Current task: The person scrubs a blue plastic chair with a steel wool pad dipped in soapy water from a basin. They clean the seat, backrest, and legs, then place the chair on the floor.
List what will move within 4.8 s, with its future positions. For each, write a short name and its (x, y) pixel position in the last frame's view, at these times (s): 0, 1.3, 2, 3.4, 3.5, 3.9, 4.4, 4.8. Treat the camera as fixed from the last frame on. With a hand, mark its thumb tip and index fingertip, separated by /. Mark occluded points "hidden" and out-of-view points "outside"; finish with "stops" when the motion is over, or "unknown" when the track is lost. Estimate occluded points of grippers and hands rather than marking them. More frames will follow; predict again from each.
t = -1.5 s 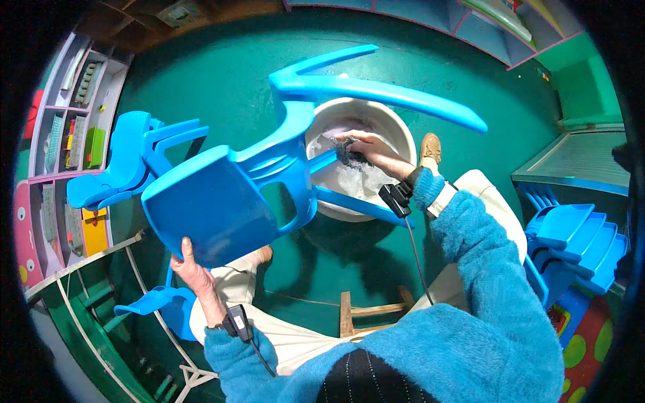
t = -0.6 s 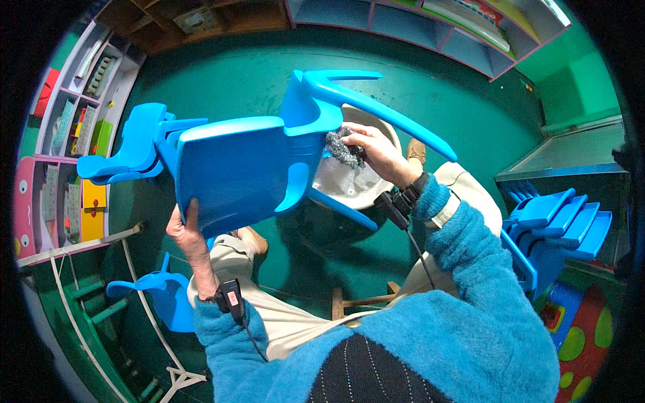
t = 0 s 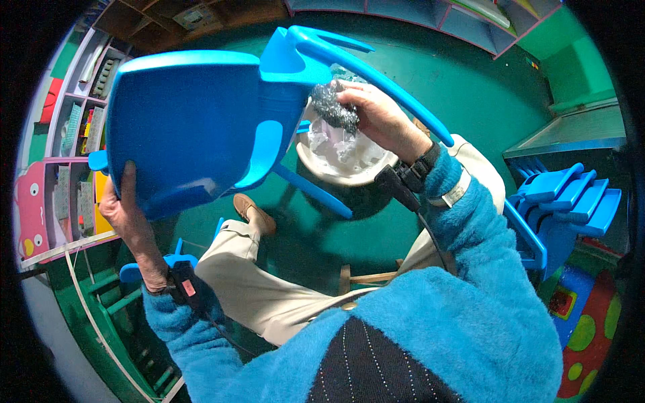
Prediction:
blue plastic chair: (247, 116) (280, 132) (277, 120) (271, 120) (271, 120) (268, 121) stops
steel wool pad: (334, 106) (343, 152) (343, 132) (293, 129) (292, 129) (300, 131) (290, 131) (297, 120)
left hand: (126, 166)/(133, 163) (249, 179)/(243, 173) (210, 182)/(213, 172) (231, 152)/(226, 151) (229, 152)/(225, 150) (227, 154)/(222, 151) (227, 153)/(225, 149) (232, 150)/(231, 145)
right hand: (336, 95)/(322, 93) (338, 146)/(329, 134) (346, 130)/(342, 119) (285, 120)/(286, 111) (284, 121)/(284, 112) (297, 115)/(296, 112) (284, 118)/(283, 116) (291, 104)/(291, 101)

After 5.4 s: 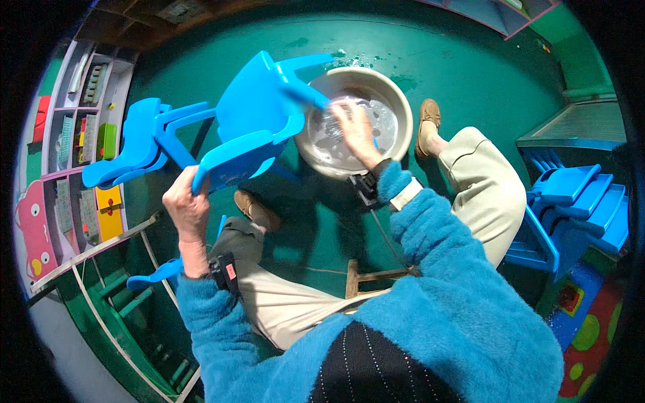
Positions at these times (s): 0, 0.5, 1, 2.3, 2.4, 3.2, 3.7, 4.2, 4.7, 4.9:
blue plastic chair: (254, 126) (251, 126) (245, 129) (242, 135) (241, 135) (247, 134) (244, 136) (250, 134) (242, 129) (244, 128)
steel wool pad: (336, 119) (286, 84) (292, 98) (286, 92) (297, 101) (315, 122) (335, 128) (371, 140) (294, 99) (311, 102)
left hand: (205, 174)/(201, 170) (202, 185)/(193, 187) (207, 189)/(196, 189) (195, 193)/(185, 194) (194, 193)/(184, 194) (185, 195)/(177, 191) (178, 199)/(170, 195) (188, 198)/(178, 193) (210, 178)/(199, 181) (215, 176)/(205, 181)
right hand: (332, 109)/(334, 105) (283, 81)/(285, 72) (280, 87)/(284, 80) (284, 85)/(285, 81) (294, 90)/(295, 86) (317, 117)/(320, 111) (344, 122)/(346, 118) (367, 126)/(369, 126) (291, 93)/(295, 75) (300, 100)/(303, 81)

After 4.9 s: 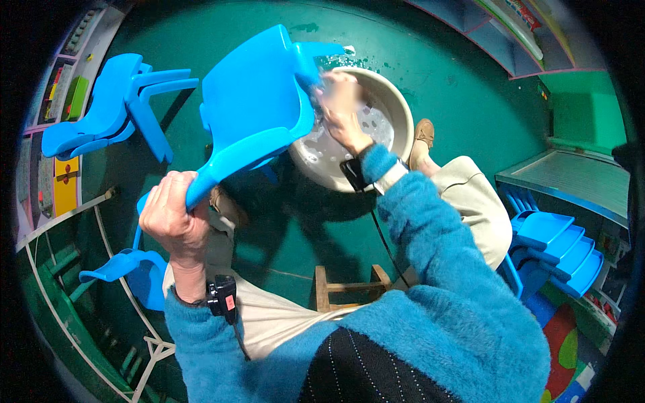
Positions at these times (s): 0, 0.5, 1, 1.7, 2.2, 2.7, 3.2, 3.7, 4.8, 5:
steel wool pad: (321, 99) (315, 117) (288, 151) (307, 129) (295, 109) (307, 126) (300, 119) (299, 119) (312, 122) (297, 119)
left hand: (208, 176)/(192, 179) (184, 181)/(171, 180) (183, 182)/(170, 184) (187, 179)/(172, 177) (190, 181)/(174, 177) (188, 182)/(174, 182) (191, 181)/(175, 184) (189, 183)/(173, 186) (177, 181)/(164, 184) (179, 183)/(166, 187)
right hand: (309, 94)/(320, 74) (312, 117)/(313, 107) (282, 130)/(288, 121) (303, 118)/(302, 103) (302, 116)/(292, 95) (305, 120)/(296, 96) (306, 114)/(291, 92) (304, 118)/(287, 96) (314, 111)/(318, 105) (292, 136)/(305, 111)

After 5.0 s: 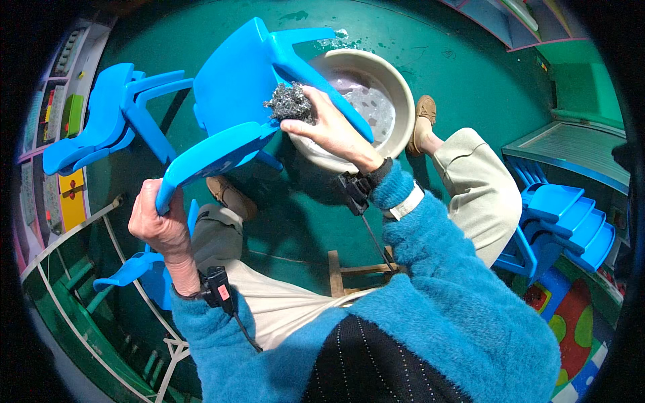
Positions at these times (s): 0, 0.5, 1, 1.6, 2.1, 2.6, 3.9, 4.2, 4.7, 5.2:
blue plastic chair: (238, 111) (239, 111) (241, 111) (238, 113) (239, 111) (236, 114) (242, 111) (244, 110) (262, 118) (230, 127)
steel wool pad: (291, 104) (291, 96) (281, 87) (284, 87) (290, 87) (292, 94) (298, 90) (308, 100) (346, 106) (341, 107)
left hand: (178, 178)/(166, 184) (178, 177)/(167, 184) (184, 177)/(172, 181) (177, 183)/(166, 186) (178, 178)/(166, 181) (178, 178)/(165, 181) (197, 173)/(182, 177) (201, 169)/(184, 176) (198, 141)/(178, 154) (112, 125)/(117, 137)
right hand: (288, 120)/(299, 95) (292, 112)/(300, 90) (290, 99)/(289, 91) (291, 104)/(293, 96) (294, 93)/(291, 72) (289, 92)/(290, 83) (301, 89)/(294, 77) (307, 92)/(303, 83) (342, 94)/(337, 85) (340, 98)/(333, 91)

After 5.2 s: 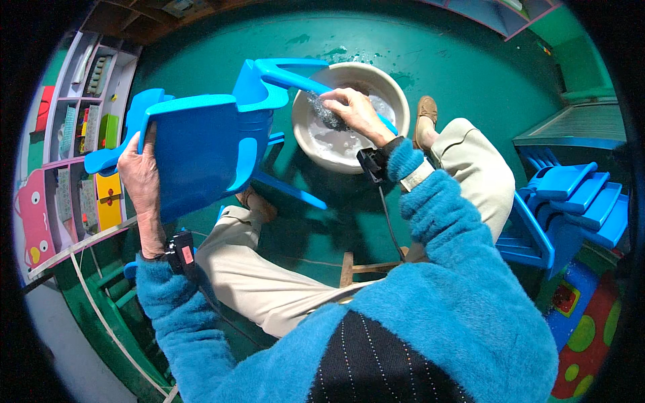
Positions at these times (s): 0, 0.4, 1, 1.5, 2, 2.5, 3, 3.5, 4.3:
blue plastic chair: (237, 133) (236, 149) (255, 121) (258, 113) (251, 126) (240, 122) (238, 129) (232, 134) (240, 132)
steel wool pad: (329, 111) (325, 131) (338, 94) (330, 96) (337, 103) (336, 106) (312, 96) (318, 95) (330, 78)
left hand: (150, 130)/(154, 140) (151, 157)/(153, 161) (198, 75)/(192, 79) (201, 72)/(184, 73) (178, 96)/(165, 88) (168, 95)/(154, 89) (169, 113)/(154, 109) (177, 121)/(160, 115) (213, 99)/(192, 101)
right hand: (324, 104)/(322, 99) (320, 124)/(316, 120) (340, 86)/(338, 82) (326, 97)/(328, 84) (338, 100)/(340, 95) (332, 111)/(330, 87) (306, 114)/(305, 77) (306, 102)/(313, 82) (315, 82)/(333, 71)

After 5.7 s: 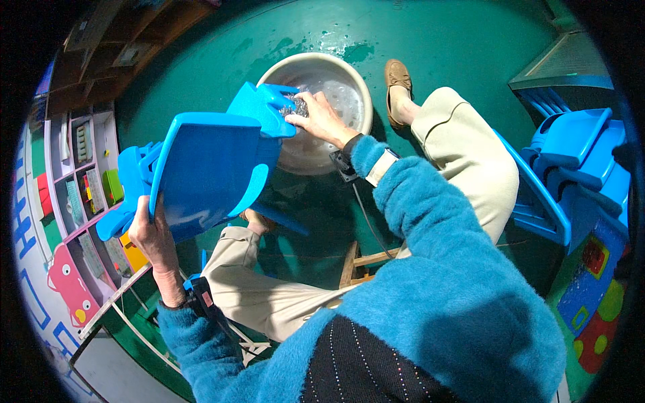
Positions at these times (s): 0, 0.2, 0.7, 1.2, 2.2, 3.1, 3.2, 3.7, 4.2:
blue plastic chair: (234, 156) (234, 171) (217, 163) (215, 163) stops
steel wool pad: (294, 108) (291, 125) (290, 122) (274, 111) (294, 115) (253, 100) (252, 100) (263, 106) (257, 101)
left hand: (156, 196)/(152, 201) (157, 211)/(154, 214) (146, 189)/(137, 184) (154, 169)/(142, 177) (154, 169)/(143, 179) (147, 170)/(139, 183) stops
right hand: (286, 122)/(297, 97) (284, 138)/(293, 114) (285, 137)/(289, 110) (266, 120)/(270, 99) (281, 120)/(286, 103) (254, 114)/(258, 94) stops

